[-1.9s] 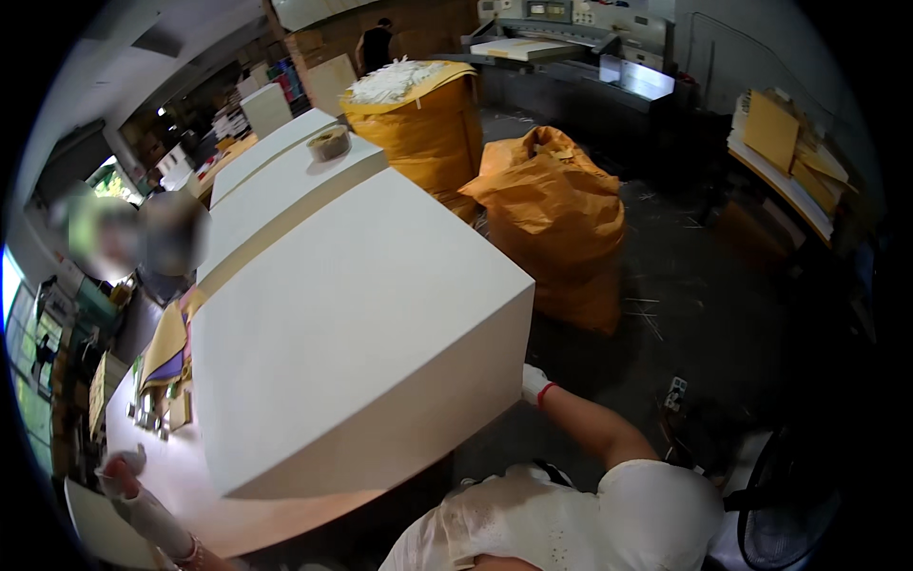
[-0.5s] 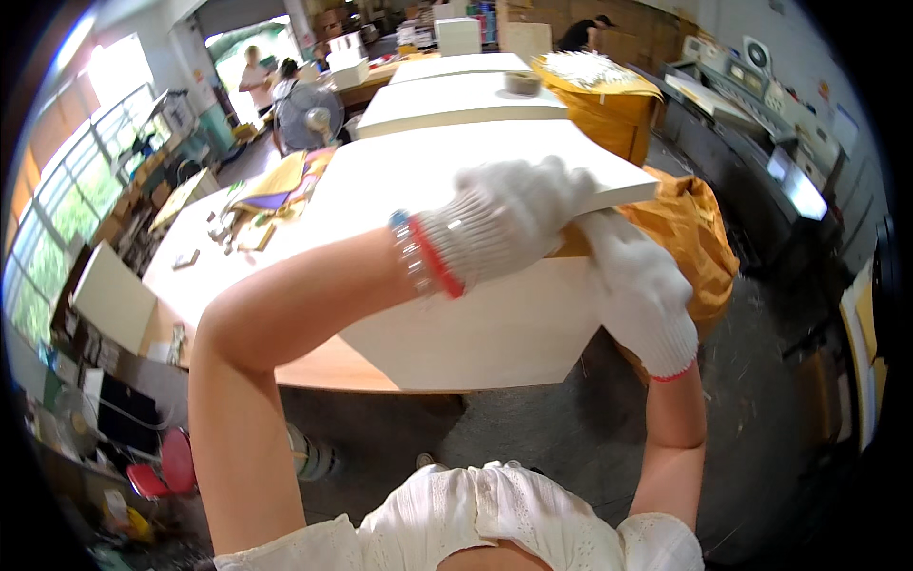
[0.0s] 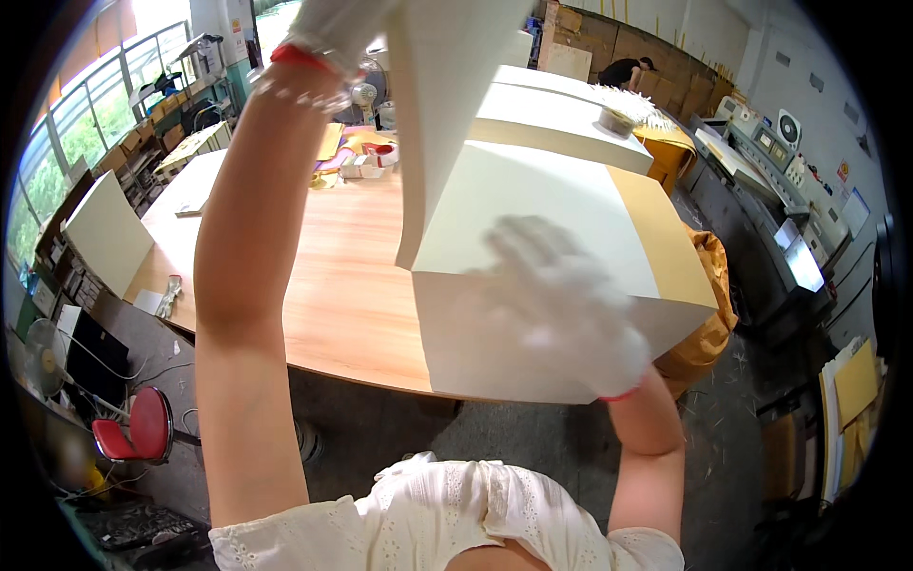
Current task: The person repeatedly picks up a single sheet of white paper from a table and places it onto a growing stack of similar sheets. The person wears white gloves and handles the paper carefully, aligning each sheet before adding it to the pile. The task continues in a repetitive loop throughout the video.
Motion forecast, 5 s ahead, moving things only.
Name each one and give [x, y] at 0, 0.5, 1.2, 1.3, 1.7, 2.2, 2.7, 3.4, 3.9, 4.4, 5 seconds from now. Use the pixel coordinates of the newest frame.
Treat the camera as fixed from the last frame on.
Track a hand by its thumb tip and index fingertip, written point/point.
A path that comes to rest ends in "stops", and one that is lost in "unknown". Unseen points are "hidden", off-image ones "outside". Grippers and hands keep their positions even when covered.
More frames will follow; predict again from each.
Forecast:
bundle of white paper: [442, 93] [263, 126] [329, 322] [330, 325] [328, 322] [326, 335] stops
yellow divider sheet: [663, 236] [663, 236] [663, 236] [663, 236] [663, 236] [663, 236] [663, 236] [695, 242] [703, 245] [696, 242] [648, 184]
left hand: outside [186, 68]/[186, 65] [298, 309]/[286, 302] [293, 312]/[287, 311] [293, 297]/[293, 297] [354, 199]/[364, 172] [660, 304]/[650, 262] [650, 295]/[641, 256] [655, 302]/[647, 259] [639, 300]/[636, 249] [608, 186]/[592, 169]
right hand: [501, 285]/[513, 244] [371, 326]/[374, 253] [348, 358]/[367, 348] [351, 358]/[375, 349] [352, 355]/[371, 348] [437, 410]/[438, 393] [690, 358]/[686, 341] [673, 352]/[668, 337] [670, 355]/[664, 342] [666, 355]/[658, 342] [668, 363]/[663, 350]

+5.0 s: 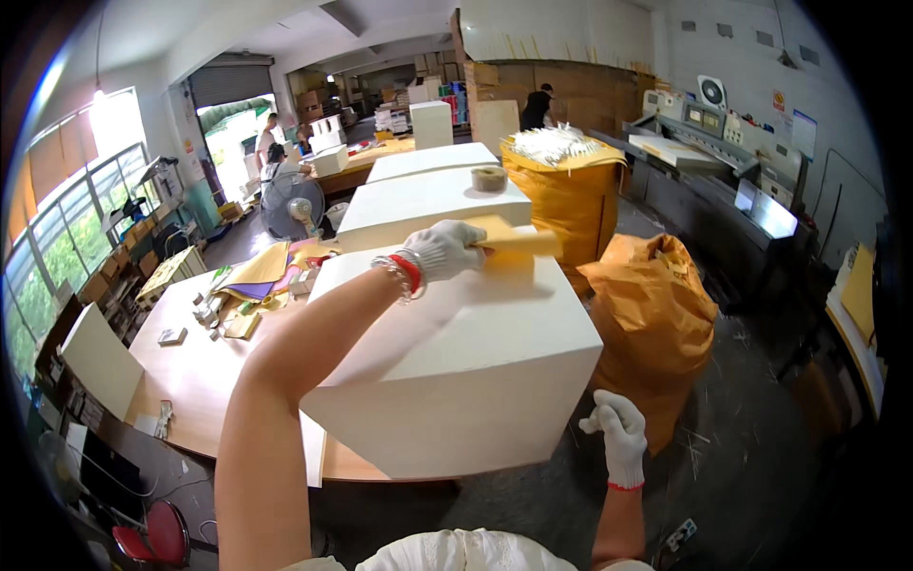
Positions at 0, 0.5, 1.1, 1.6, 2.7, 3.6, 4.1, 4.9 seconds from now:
bundle of white paper: [456, 314] [456, 314] [456, 314] [456, 314] [479, 280] [409, 288] [231, 244] [228, 356]
yellow divider sheet: [511, 240] [315, 262] [318, 294] stops
left hand: [476, 256]/[465, 242] [284, 270]/[277, 265] [301, 297]/[298, 299] [506, 371]/[509, 336] [500, 359]/[508, 328] [492, 319]/[504, 275] [146, 213]/[145, 197] [243, 366]/[216, 347]
right hand: [603, 409]/[595, 396] [618, 411]/[615, 401] [592, 411]/[587, 400] [578, 392]/[569, 383] [561, 411]/[555, 394] [566, 355]/[559, 317] [322, 416]/[315, 377] [315, 442]/[309, 424]

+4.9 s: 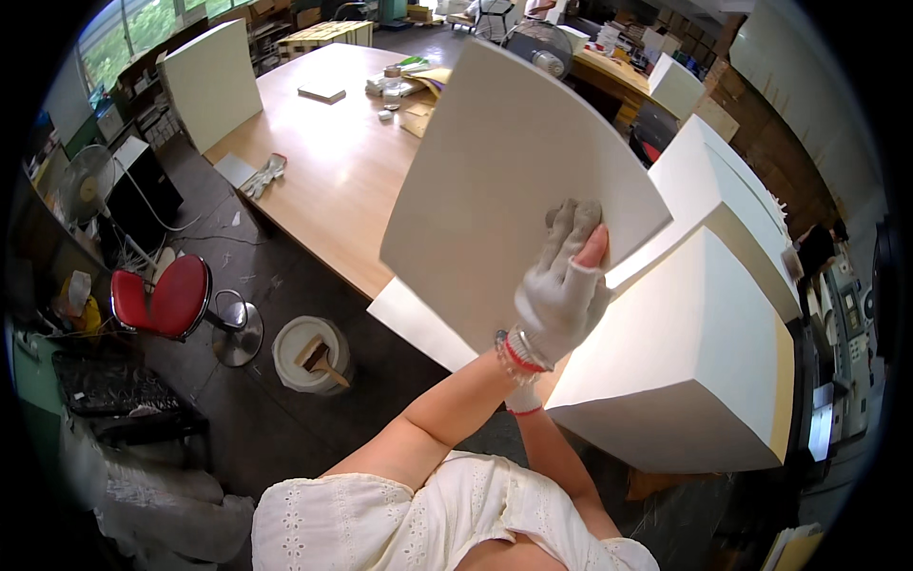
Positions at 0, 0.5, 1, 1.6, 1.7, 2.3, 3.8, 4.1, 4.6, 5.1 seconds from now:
bundle of white paper: [506, 193] [447, 284] [452, 288] [453, 283] [456, 285] [455, 284] [456, 301] stops
yellow divider sheet: [783, 385] [783, 385] [783, 385] [783, 385] [783, 385] [783, 385] [782, 389] [782, 364] [571, 191] [560, 229]
left hand: [596, 259]/[599, 217] [411, 251]/[400, 246] [413, 243]/[407, 243] [371, 295]/[372, 297] [370, 292]/[372, 300] [367, 304]/[366, 299] [759, 435]/[761, 403] [761, 372]/[763, 366] [556, 189]/[556, 182] [573, 267]/[571, 261]
right hand: [517, 345]/[511, 315] [452, 332]/[481, 331] [464, 334]/[487, 332] [451, 377]/[471, 345] [455, 377]/[473, 347] [452, 382]/[467, 351] [702, 459]/[708, 448] [702, 458]/[706, 449] [712, 458]/[710, 454] [716, 468]/[712, 467]

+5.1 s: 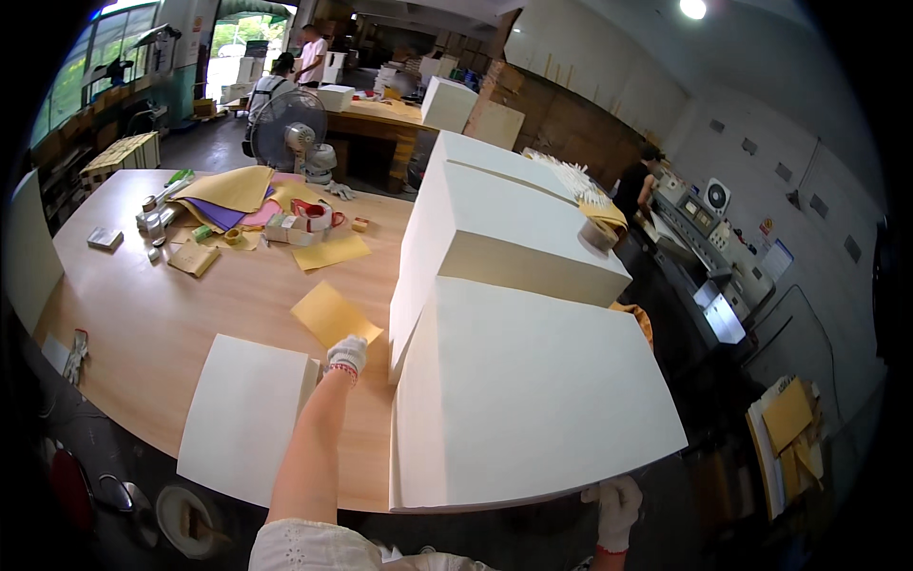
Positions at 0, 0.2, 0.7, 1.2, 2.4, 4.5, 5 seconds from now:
bundle of white paper: [549, 385] [549, 385] [549, 385] [567, 362] [583, 359] [260, 419] [266, 418]
yellow divider sheet: [335, 317] [328, 344] hidden hidden hidden [331, 340] [331, 340]
left hand: [361, 351]/[358, 344] [356, 347]/[353, 339] [651, 445]/[658, 390] [624, 448]/[634, 426] [630, 441]/[644, 423] [216, 411]/[204, 391] [208, 408]/[204, 393]
right hand: [606, 482]/[602, 483] [601, 485]/[595, 486] [580, 489]/[581, 479] [583, 494]/[584, 478] [660, 479]/[676, 469] [286, 461]/[310, 446] [294, 477]/[321, 449]

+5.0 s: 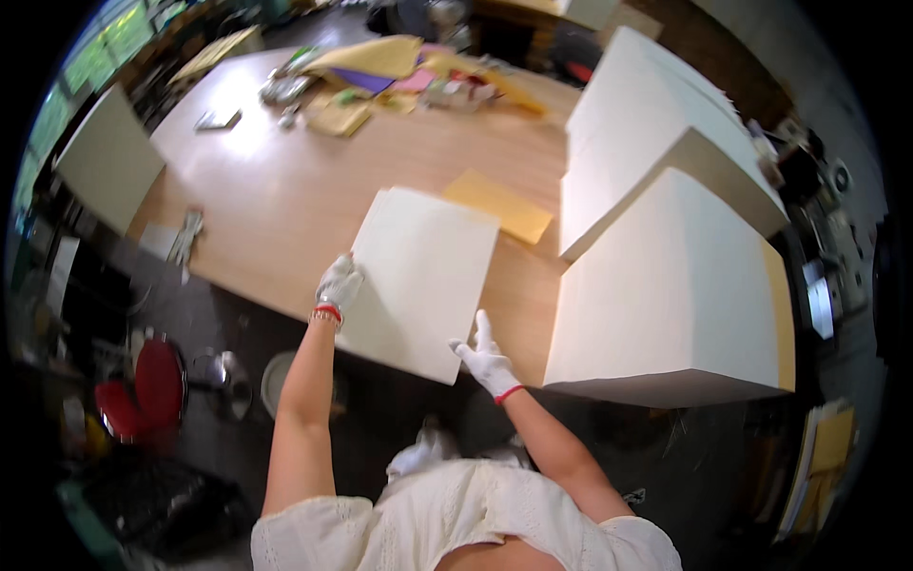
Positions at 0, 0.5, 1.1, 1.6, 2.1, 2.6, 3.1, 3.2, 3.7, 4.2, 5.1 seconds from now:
bundle of white paper: [725, 278] [725, 278] [725, 278] [725, 278] [725, 278] [725, 278] [725, 278] [725, 278] [725, 278] [725, 278] [763, 303]
yellow divider sheet: [780, 314] [780, 314] [780, 314] [780, 314] [780, 314] [773, 316] [781, 298] [753, 237] [474, 155] hidden hidden
left hand: [356, 269]/[352, 253] [334, 338]/[337, 321] [329, 334]/[332, 321] [321, 306]/[319, 278] [772, 395]/[771, 360] [766, 372]/[765, 353] [792, 325]/[786, 322] [772, 237]/[770, 238] [497, 194]/[489, 192] [572, 131]/[571, 131] [759, 376]/[774, 359]
right hand: [453, 344]/[482, 317] [446, 385]/[457, 338] [442, 381]/[454, 340] [492, 412]/[494, 381] [685, 405]/[690, 392] [685, 406]/[681, 391] [683, 402]/[684, 390] [682, 401]/[684, 390] [684, 402]/[685, 393] [688, 402]/[688, 393] [718, 413]/[719, 401]

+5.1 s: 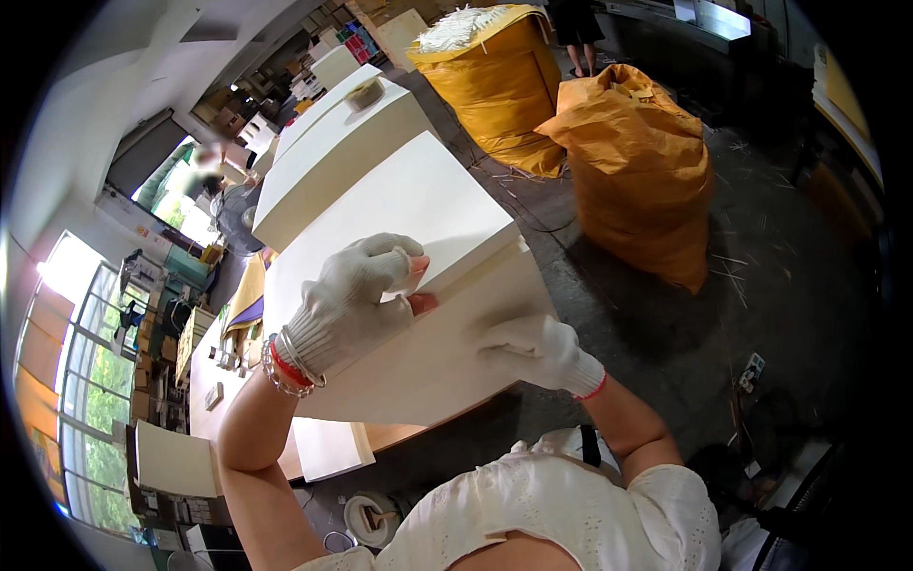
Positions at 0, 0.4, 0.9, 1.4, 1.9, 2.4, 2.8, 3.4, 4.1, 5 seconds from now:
bundle of white paper: [392, 228] [388, 228] [351, 243] [185, 327] [173, 387] [266, 395] [314, 418] [312, 423] [316, 431] [316, 431]
left hand: [420, 308]/[414, 273] [418, 310]/[413, 271] [423, 283]/[411, 238] [113, 346]/[97, 323] [141, 401]/[142, 401] [272, 381]/[246, 372] [313, 474]/[304, 463] [313, 473]/[317, 474] [306, 480]/[295, 467] [441, 321]/[412, 287]
right hand: [484, 361]/[480, 345] [474, 369]/[468, 351] [471, 295]/[455, 259] [346, 391]/[318, 364] [290, 439]/[255, 407] [347, 426]/[345, 408] [362, 441]/[358, 414] [377, 461]/[359, 442] [368, 472]/[363, 449] [509, 367]/[503, 334]

